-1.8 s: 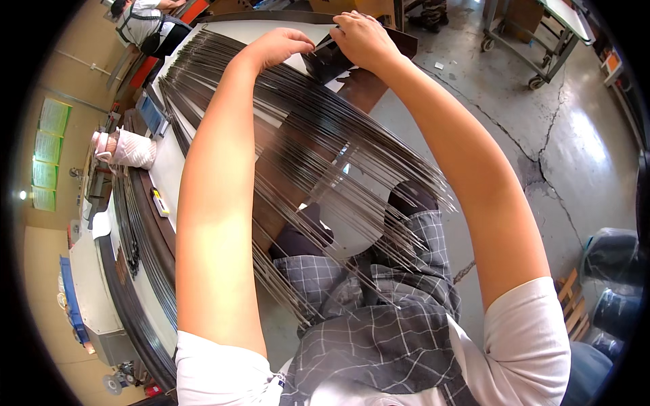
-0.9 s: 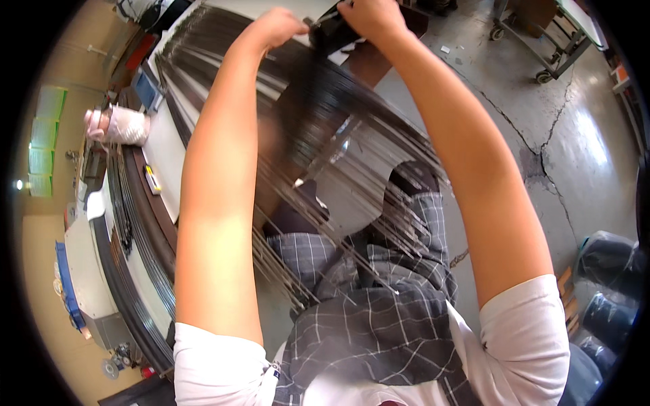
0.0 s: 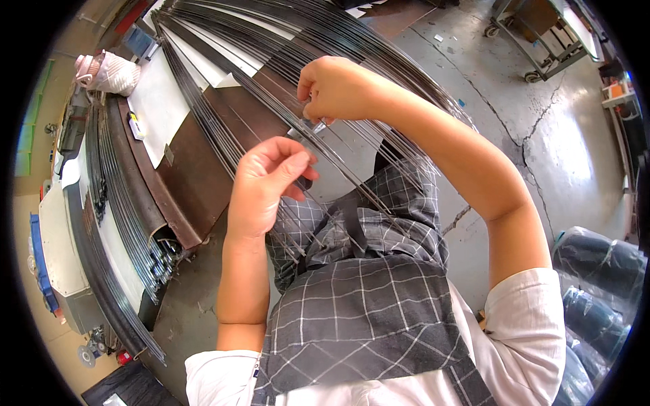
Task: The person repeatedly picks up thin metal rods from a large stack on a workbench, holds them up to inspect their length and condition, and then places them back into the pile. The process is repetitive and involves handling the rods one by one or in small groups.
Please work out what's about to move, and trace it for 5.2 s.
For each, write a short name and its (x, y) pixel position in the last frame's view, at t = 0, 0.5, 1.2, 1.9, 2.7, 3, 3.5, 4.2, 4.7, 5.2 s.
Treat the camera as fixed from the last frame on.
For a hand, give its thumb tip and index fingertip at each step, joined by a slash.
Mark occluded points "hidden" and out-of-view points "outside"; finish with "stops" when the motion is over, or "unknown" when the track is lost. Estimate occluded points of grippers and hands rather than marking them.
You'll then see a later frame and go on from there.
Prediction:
thin dark metal rod: (262, 73) (268, 86) (274, 81) (269, 85) (271, 89) (273, 89) (272, 81) (313, 69) hidden hidden
small piece of clear tape: (310, 154) (326, 152) (349, 149) (332, 147) hidden hidden hidden hidden hidden hidden
right hand: (314, 117)/(312, 106) (315, 123)/(315, 123) (317, 119)/(317, 120) (313, 126)/(316, 131) (315, 121)/(316, 130) (318, 126)/(313, 130) (328, 115)/(311, 118) (382, 116)/(401, 119) outside outside

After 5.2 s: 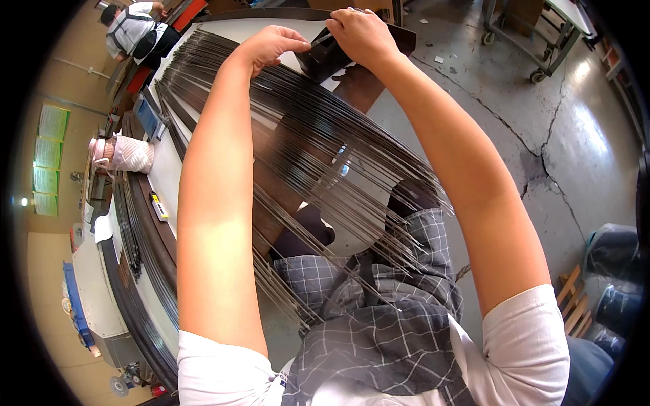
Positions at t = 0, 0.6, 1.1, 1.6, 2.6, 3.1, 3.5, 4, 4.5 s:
thin dark metal rod: hidden hidden hidden (256, 174) (261, 198) (260, 199) (259, 201) (258, 206) (261, 209)
small piece of clear tape: hidden (299, 52) (249, 206) (290, 249) (335, 246) (332, 243) hidden hidden hidden
left hand: (308, 45)/(305, 47) (295, 62)/(290, 64) (237, 208)/(244, 201) (282, 250)/(288, 246) (331, 249)/(339, 248) (332, 247)/(340, 237) (311, 259)/(329, 259) (325, 262)/(330, 263) (330, 265)/(335, 265)
right hand: (332, 21)/(338, 25) (336, 23)/(341, 23) (297, 180)/(304, 181) (308, 202)/(308, 195) (305, 221)/(303, 218) (296, 220)/(303, 221) (295, 226)/(301, 225) (297, 224)/(302, 227) (302, 226)/(299, 231)

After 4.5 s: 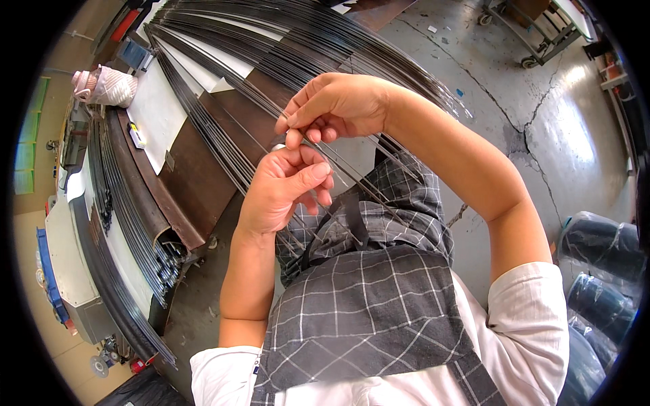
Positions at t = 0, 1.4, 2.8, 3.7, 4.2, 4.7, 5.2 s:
thin dark metal rod: (248, 98) (309, 70) hidden hidden hidden hidden hidden
small piece of clear tape: hidden hidden outside (337, 180) (361, 191) (363, 188) (363, 185)
left hand: (321, 164)/(325, 170) (281, 43)/(288, 53) outside (333, 178)/(334, 181) (356, 189)/(361, 196) (360, 186)/(364, 192) (363, 185)/(365, 189)
right hand: (291, 121)/(286, 132) (349, 121)/(370, 106) outside (334, 151)/(350, 153) (330, 155)/(337, 159) stops

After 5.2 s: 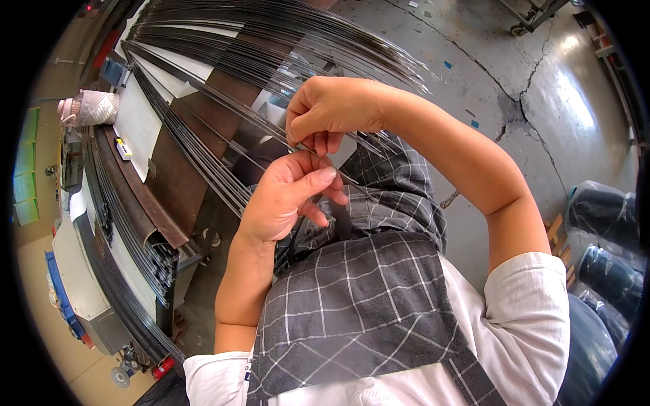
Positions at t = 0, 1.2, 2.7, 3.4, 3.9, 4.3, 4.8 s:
small piece of clear tape: hidden hidden hidden hidden hidden outside (219, 26)
left hand: (328, 168)/(333, 172) (312, 180)/(320, 186) (340, 145)/(352, 156) outside outside outside outside
right hand: (292, 138)/(300, 145) (275, 138)/(287, 148) (287, 124)/(304, 130) (304, 116)/(332, 100) outside outside outside

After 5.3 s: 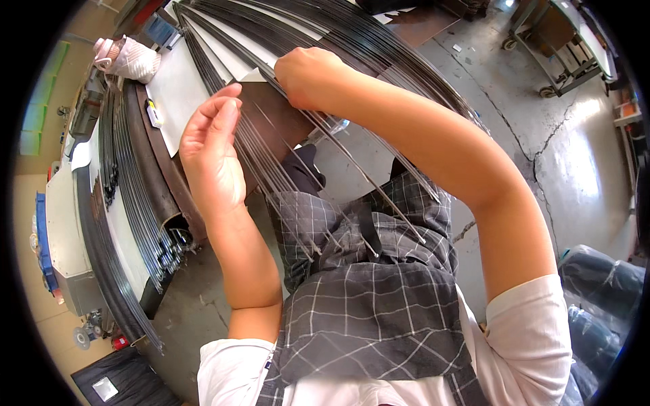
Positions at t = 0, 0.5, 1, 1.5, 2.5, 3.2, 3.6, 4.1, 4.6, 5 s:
thin dark metal rod: (259, 63) (278, 72) (298, 90) (300, 89) (294, 90) (295, 91) (295, 92) (300, 92) (296, 92) (323, 77)
small piece of clear tape: (238, 97) (287, 134) (377, 168) (377, 166) hidden hidden hidden hidden hidden hidden
left hand: (222, 108)/(228, 96) (272, 139)/(278, 130) (374, 168)/(375, 172) (374, 165)/(378, 172) (352, 164)/(367, 187) (364, 178)/(369, 185) (370, 182)/(381, 183) (373, 182)/(388, 184) (388, 170)/(395, 178) (418, 143)/(427, 181)
right hand: (302, 91)/(300, 90) (323, 102)/(330, 102) (329, 118)/(333, 127) (328, 121)/(324, 127) (321, 125)/(332, 127) (327, 120)/(321, 133) (330, 125)/(316, 132) (333, 128)/(318, 132) (338, 118)/(320, 122) (364, 104)/(377, 114)

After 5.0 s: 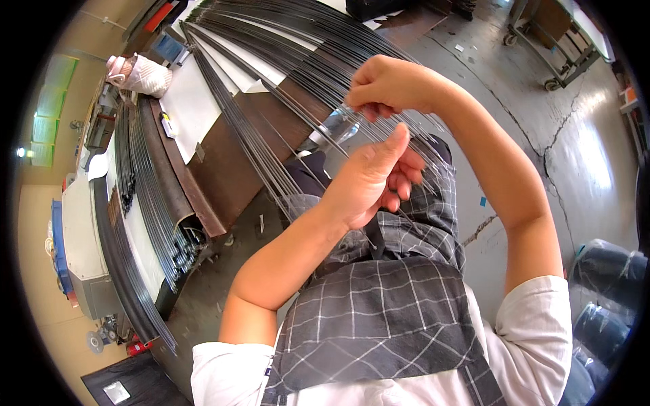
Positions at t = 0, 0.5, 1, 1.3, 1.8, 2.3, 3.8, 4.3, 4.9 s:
small piece of clear tape: hidden hidden hidden hidden outside (205, 31) (362, 155) stops
left hand: (401, 131)/(416, 169) (302, 55)/(311, 59) outside outside (345, 4)/(340, 7) (182, 45)/(196, 29) (354, 153)/(361, 159) stops
right hand: (353, 102)/(367, 111) (365, 104)/(387, 96) outside outside outside (302, 64)/(304, 57) (328, 122)/(336, 129) stops

